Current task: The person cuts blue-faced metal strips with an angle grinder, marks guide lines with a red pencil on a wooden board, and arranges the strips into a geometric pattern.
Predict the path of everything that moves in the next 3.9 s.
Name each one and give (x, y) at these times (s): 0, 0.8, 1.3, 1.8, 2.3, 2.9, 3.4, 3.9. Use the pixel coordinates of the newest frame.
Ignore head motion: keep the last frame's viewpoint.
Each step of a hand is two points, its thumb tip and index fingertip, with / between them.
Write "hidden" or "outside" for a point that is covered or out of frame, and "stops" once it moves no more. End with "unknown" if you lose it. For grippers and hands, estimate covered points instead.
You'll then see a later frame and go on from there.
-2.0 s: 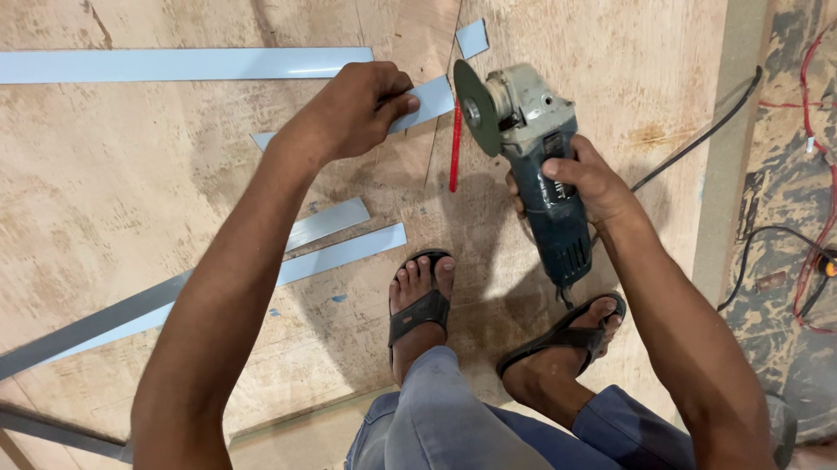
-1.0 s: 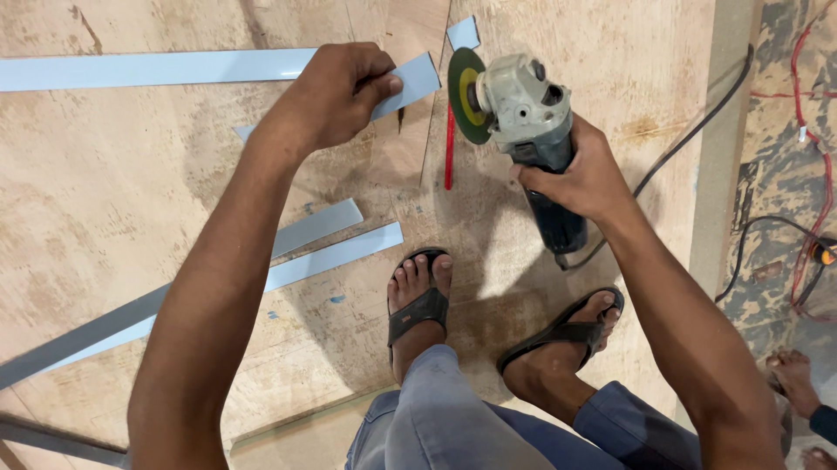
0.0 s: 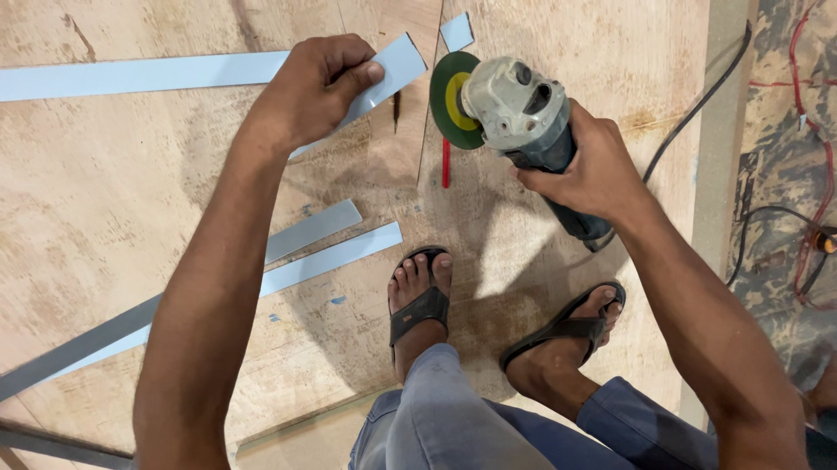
angle grinder: (534, 133) (520, 130) (527, 138) (529, 132) (524, 133) (533, 136) (549, 133) (516, 140)
short blue-faced metal strip: (343, 111) (353, 123) (342, 110) (334, 110) (339, 114) (264, 118) (290, 118) (296, 149)
left hand: (382, 68)/(375, 83) (395, 92)/(389, 100) (380, 64)/(372, 83) (388, 82)/(381, 92) (387, 85)/(381, 94) (359, 75)/(357, 65) (375, 99)/(374, 69) (366, 89)/(356, 98)
right hand: (521, 176)/(534, 111) (511, 175)/(532, 114) (520, 182)/(537, 120) (520, 179)/(539, 112) (516, 179)/(533, 115) (527, 178)/(542, 118) (535, 170)/(553, 112) (511, 184)/(535, 133)

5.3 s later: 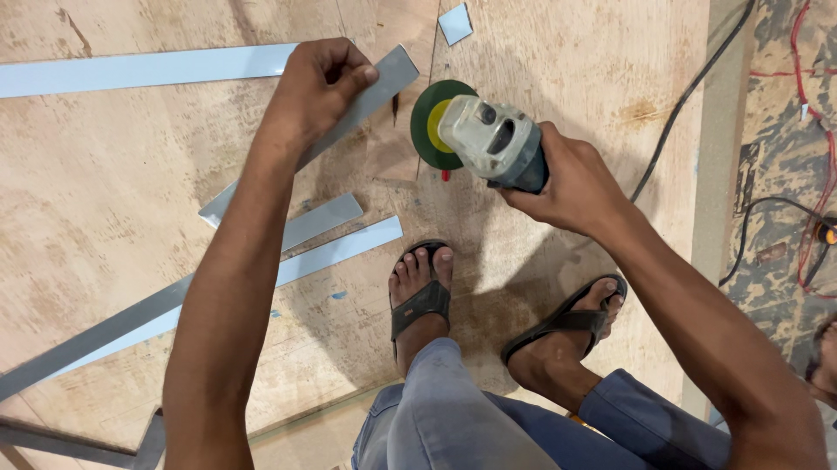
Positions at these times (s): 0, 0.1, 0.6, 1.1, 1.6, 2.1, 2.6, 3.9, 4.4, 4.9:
angle grinder: (501, 148) (502, 151) (494, 134) (512, 134) (599, 90) (621, 77) (654, 73) (619, 59) stops
short blue-faced metal strip: (314, 141) (316, 141) (315, 156) (340, 119) (363, 67) (439, 53) (492, 66) (245, 149) outside outside
left hand: (375, 73)/(369, 81) (375, 70)/(367, 80) (392, 94)/(384, 101) (362, 37)/(364, 51) (345, 10)/(373, 8) (450, 52)/(500, 24) (508, 62)/(565, 56) (183, 93)/(241, 24) outside unknown
right hand: (505, 195)/(525, 137) (507, 198)/(526, 136) (504, 185)/(527, 127) (520, 181)/(541, 133) (576, 115)/(613, 92) (596, 98)/(644, 70) (624, 85)/(676, 62) (675, 2)/outside (329, 15)/(325, 12) outside

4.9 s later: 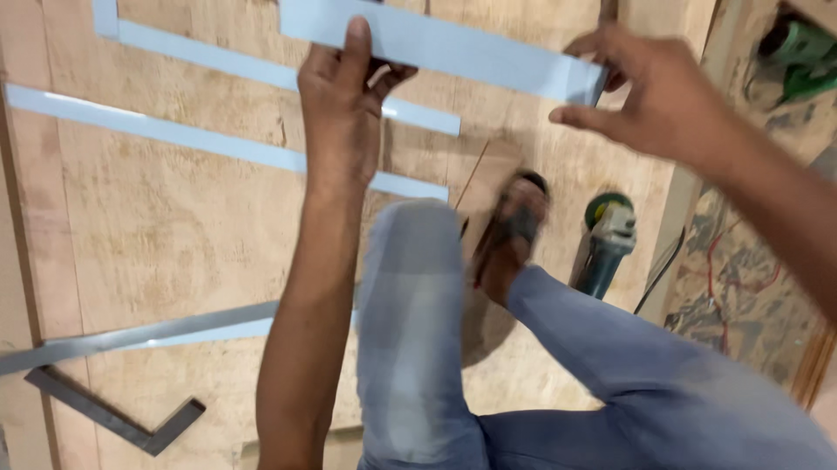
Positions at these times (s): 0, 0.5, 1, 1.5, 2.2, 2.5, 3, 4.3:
short blue-faced metal strip: (445, 50) outside outside outside outside outside stops
left hand: (360, 29)/(383, 22) outside outside outside outside outside outside outside
right hand: (561, 120)/(574, 57) (468, 23)/outside outside outside outside outside outside outside

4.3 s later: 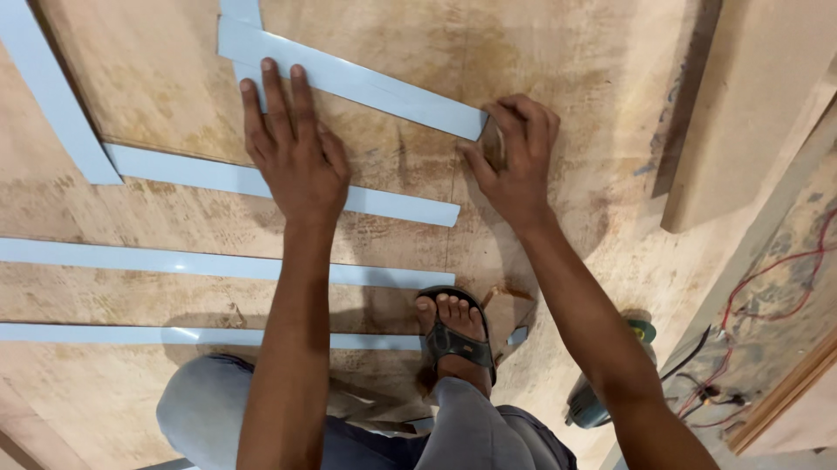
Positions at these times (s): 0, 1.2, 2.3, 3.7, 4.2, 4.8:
short blue-faced metal strip: (353, 82) (362, 86) hidden (380, 76) stops
left hand: (315, 121)/(296, 65) (313, 123)/(290, 72) (319, 127)/(312, 112) (315, 130)/(284, 74) (313, 128)/(286, 73) (309, 131)/(272, 71)
right hand: (461, 145)/(487, 112) (462, 139)/(475, 117) (510, 363)/(520, 362) (275, 15)/(263, 7) (274, 18)/(267, 10) (274, 26)/(261, 23)

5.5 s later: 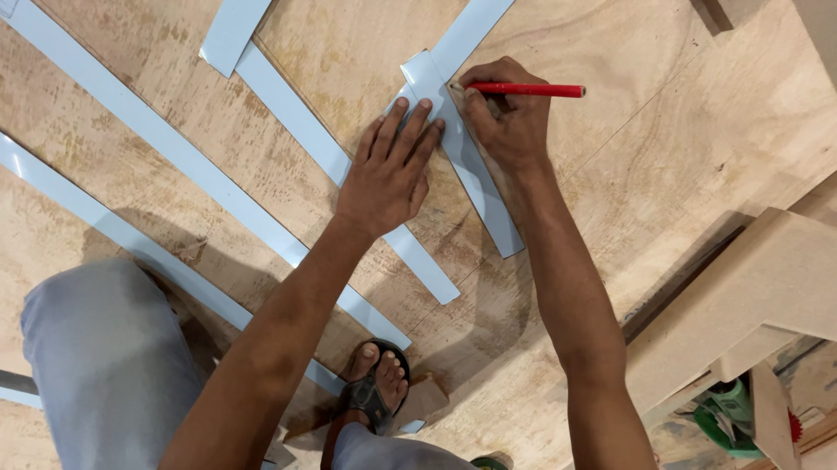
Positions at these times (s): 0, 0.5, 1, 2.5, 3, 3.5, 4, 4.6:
red pencil: (518, 89) (522, 86) (576, 152) (583, 235) (582, 234) (580, 235) (522, 268) (515, 269)
left hand: (427, 164)/(446, 110) (425, 163)/(444, 111) (420, 170)/(438, 123) (417, 164)/(432, 121) (418, 163)/(437, 118) (425, 162)/(444, 115) (419, 164)/(436, 120) (421, 165)/(444, 118)
right hand: (471, 90)/(466, 84) (471, 91)/(465, 86) (518, 156)/(515, 152) (540, 231)/(531, 223) (540, 231)/(530, 224) (540, 232)/(531, 226) (495, 248)/(520, 231) (494, 239)/(520, 229)

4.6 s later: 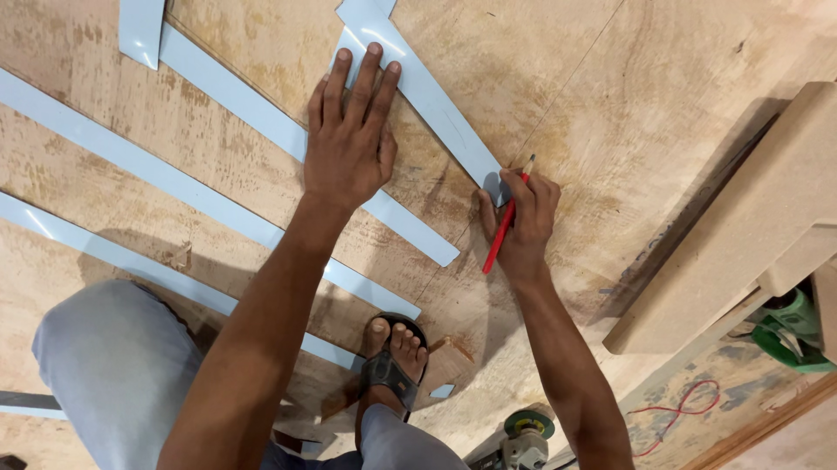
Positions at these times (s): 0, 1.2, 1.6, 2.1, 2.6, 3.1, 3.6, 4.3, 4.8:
red pencil: (507, 217) (514, 220) (509, 218) (511, 221) (510, 219) (523, 216) (521, 214) (511, 213) (524, 213)
left hand: (382, 124)/(392, 64) (383, 119)/(394, 63) (387, 116)/(401, 57) (388, 114)/(400, 54) (388, 113)/(405, 51) (383, 117)/(397, 58) (383, 120)/(394, 65) (433, 126)/(392, 63) (456, 127)/(392, 60)
right hand: (480, 189)/(504, 172) (482, 190)/(512, 185) (480, 191)/(501, 179) (479, 191)/(504, 184) (476, 191)/(501, 184) (491, 188)/(520, 180) (501, 183)/(522, 175) (499, 189)/(503, 176) (512, 185)/(514, 168)

